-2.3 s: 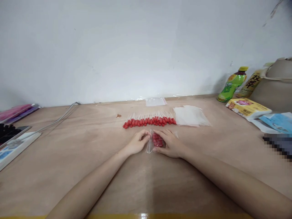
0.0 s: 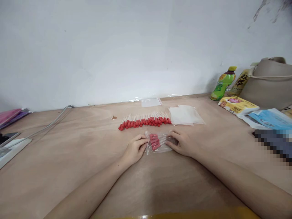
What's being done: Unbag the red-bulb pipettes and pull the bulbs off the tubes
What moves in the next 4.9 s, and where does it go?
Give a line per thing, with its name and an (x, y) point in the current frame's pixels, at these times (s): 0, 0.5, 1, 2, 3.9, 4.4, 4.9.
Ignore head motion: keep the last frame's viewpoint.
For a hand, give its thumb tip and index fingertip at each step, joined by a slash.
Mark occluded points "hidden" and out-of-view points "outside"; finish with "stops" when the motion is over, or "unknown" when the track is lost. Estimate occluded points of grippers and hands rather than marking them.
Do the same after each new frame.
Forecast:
left hand: (147, 143)/(152, 142) (153, 149)/(154, 143) (152, 148)/(154, 144) (147, 144)/(150, 143) unknown
right hand: (168, 143)/(167, 139) (167, 142)/(168, 139) (166, 145)/(166, 138) (166, 145)/(164, 137) (167, 145)/(165, 140) (167, 145)/(164, 137) (167, 145)/(162, 136)

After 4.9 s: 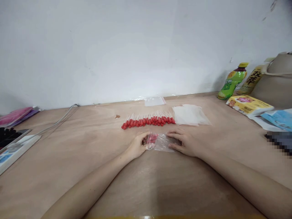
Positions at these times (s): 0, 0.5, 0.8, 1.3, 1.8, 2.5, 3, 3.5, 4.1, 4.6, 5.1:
clear zip bag: (161, 142) (161, 142) (161, 144) (161, 143) (161, 142) (161, 146) (164, 151) (184, 111) (188, 113) stops
bunch of red-bulb pipettes: (154, 139) (154, 139) (144, 136) (137, 107) (150, 117) (149, 118) hidden hidden hidden hidden hidden
left hand: (155, 145)/(153, 134) (153, 143)/(154, 138) (142, 137)/(143, 135) (136, 110)/(138, 108) (148, 120)/(149, 119) (152, 149)/(157, 138) (150, 156)/(157, 143) (142, 140)/(143, 130) (144, 144)/(148, 138) (145, 128)/(145, 124) (147, 114)/(146, 116)
right hand: (170, 145)/(165, 136) (170, 145)/(165, 136) (170, 145)/(165, 136) (170, 145)/(165, 136) (170, 145)/(165, 137) (169, 147)/(164, 137) (168, 141)/(169, 135) (194, 109)/(197, 112) (177, 126)/(175, 118) (184, 122)/(183, 116) (179, 123)/(180, 118)

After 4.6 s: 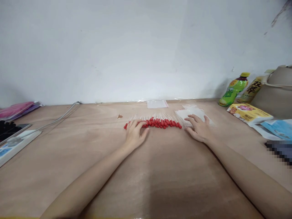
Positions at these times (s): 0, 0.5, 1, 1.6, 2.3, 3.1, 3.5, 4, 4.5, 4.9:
red pipette bulb: (151, 119) (151, 114) (149, 140) (150, 141) (150, 143) stops
clear pipette tube: hidden (156, 110) (155, 141) (154, 141) stops
left hand: (148, 129)/(148, 125) (151, 116)/(149, 118) (146, 141)/(146, 141) (152, 144)/(154, 140) (151, 145)/(155, 143) (153, 143)/(156, 143) (152, 145)/(155, 146) (152, 144)/(154, 147) (153, 145)/(156, 143) (153, 144)/(156, 146)
right hand: (186, 126)/(185, 120) (182, 127)/(182, 121) (156, 144)/(153, 138) (155, 143)/(155, 144) (157, 145)/(157, 147) (159, 144)/(155, 146) (159, 145)/(156, 147) (160, 145)/(156, 146) (157, 145)/(151, 142) (157, 146)/(153, 145)

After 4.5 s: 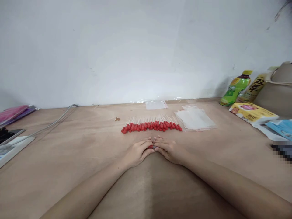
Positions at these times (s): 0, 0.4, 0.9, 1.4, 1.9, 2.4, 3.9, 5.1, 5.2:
red pipette bulb: (151, 147) (151, 148) (150, 148) (137, 144) (126, 140) stops
clear pipette tube: (156, 147) (155, 148) (155, 148) (159, 145) (161, 136) (154, 140) stops
red pipette bulb: hidden hidden hidden hidden hidden hidden (145, 142) (152, 147) (152, 147)
left hand: (152, 150)/(155, 147) (152, 149)/(155, 150) (151, 150)/(154, 151) (143, 146)/(146, 146) (128, 140)/(130, 134) (131, 142)/(127, 137) (141, 143)/(143, 138) (153, 149)/(156, 145) (153, 149)/(156, 145)
right hand: (156, 150)/(150, 146) (157, 151)/(152, 150) (159, 151)/(153, 148) (164, 148)/(157, 145) (164, 138)/(159, 137) (151, 149)/(154, 141) (162, 145)/(162, 128) (157, 150)/(153, 144) (158, 150)/(153, 145)

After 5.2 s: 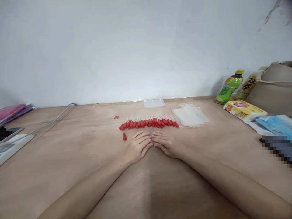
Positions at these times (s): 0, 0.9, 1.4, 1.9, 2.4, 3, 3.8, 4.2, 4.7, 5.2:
red pipette bulb: (151, 143) (150, 145) (148, 146) (120, 129) (118, 134) (117, 137) (114, 135) stops
clear pipette tube: (154, 143) (155, 145) (155, 146) (163, 131) (157, 134) (154, 136) stops
red pipette bulb: hidden hidden hidden hidden hidden hidden (146, 123) (141, 134) (147, 142) (151, 145)
clear pipette tube: hidden hidden hidden hidden hidden hidden (148, 116) (153, 129) (156, 142) (155, 145)
left hand: (151, 144)/(154, 141) (149, 146)/(152, 145) (147, 147)/(150, 146) (123, 134)/(126, 129) (124, 132)/(122, 132) (123, 132)/(123, 129) (147, 123)/(147, 122) (140, 137)/(140, 133) (144, 144)/(147, 142) (153, 147)/(155, 141)
right hand: (156, 145)/(151, 141) (158, 147)/(153, 144) (161, 147)/(155, 145) (166, 134)/(162, 130) (157, 136)/(156, 137) (151, 144)/(151, 137) (157, 139)/(157, 134) (162, 137)/(161, 125) (158, 146)/(154, 139) (158, 146)/(154, 143)

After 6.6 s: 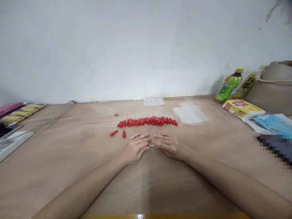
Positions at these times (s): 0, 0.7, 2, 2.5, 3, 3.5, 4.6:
red pipette bulb: (148, 146) (119, 126) (121, 133) hidden hidden hidden (122, 133)
clear pipette tube: (153, 146) (161, 130) (154, 134) stops
red-bulb pipette: hidden hidden hidden hidden (129, 122) (127, 115) (153, 141)
left hand: (148, 147)/(150, 147) (123, 127)/(126, 125) (122, 140)/(120, 129) (127, 130)/(124, 125) (132, 123)/(132, 122) (127, 122)/(126, 121) (152, 144)/(155, 139)
right hand: (158, 147)/(152, 144) (165, 132)/(160, 128) (154, 150)/(153, 137) (152, 148)/(152, 137) (153, 148)/(152, 137) (156, 140)/(158, 126) (157, 144)/(155, 141)

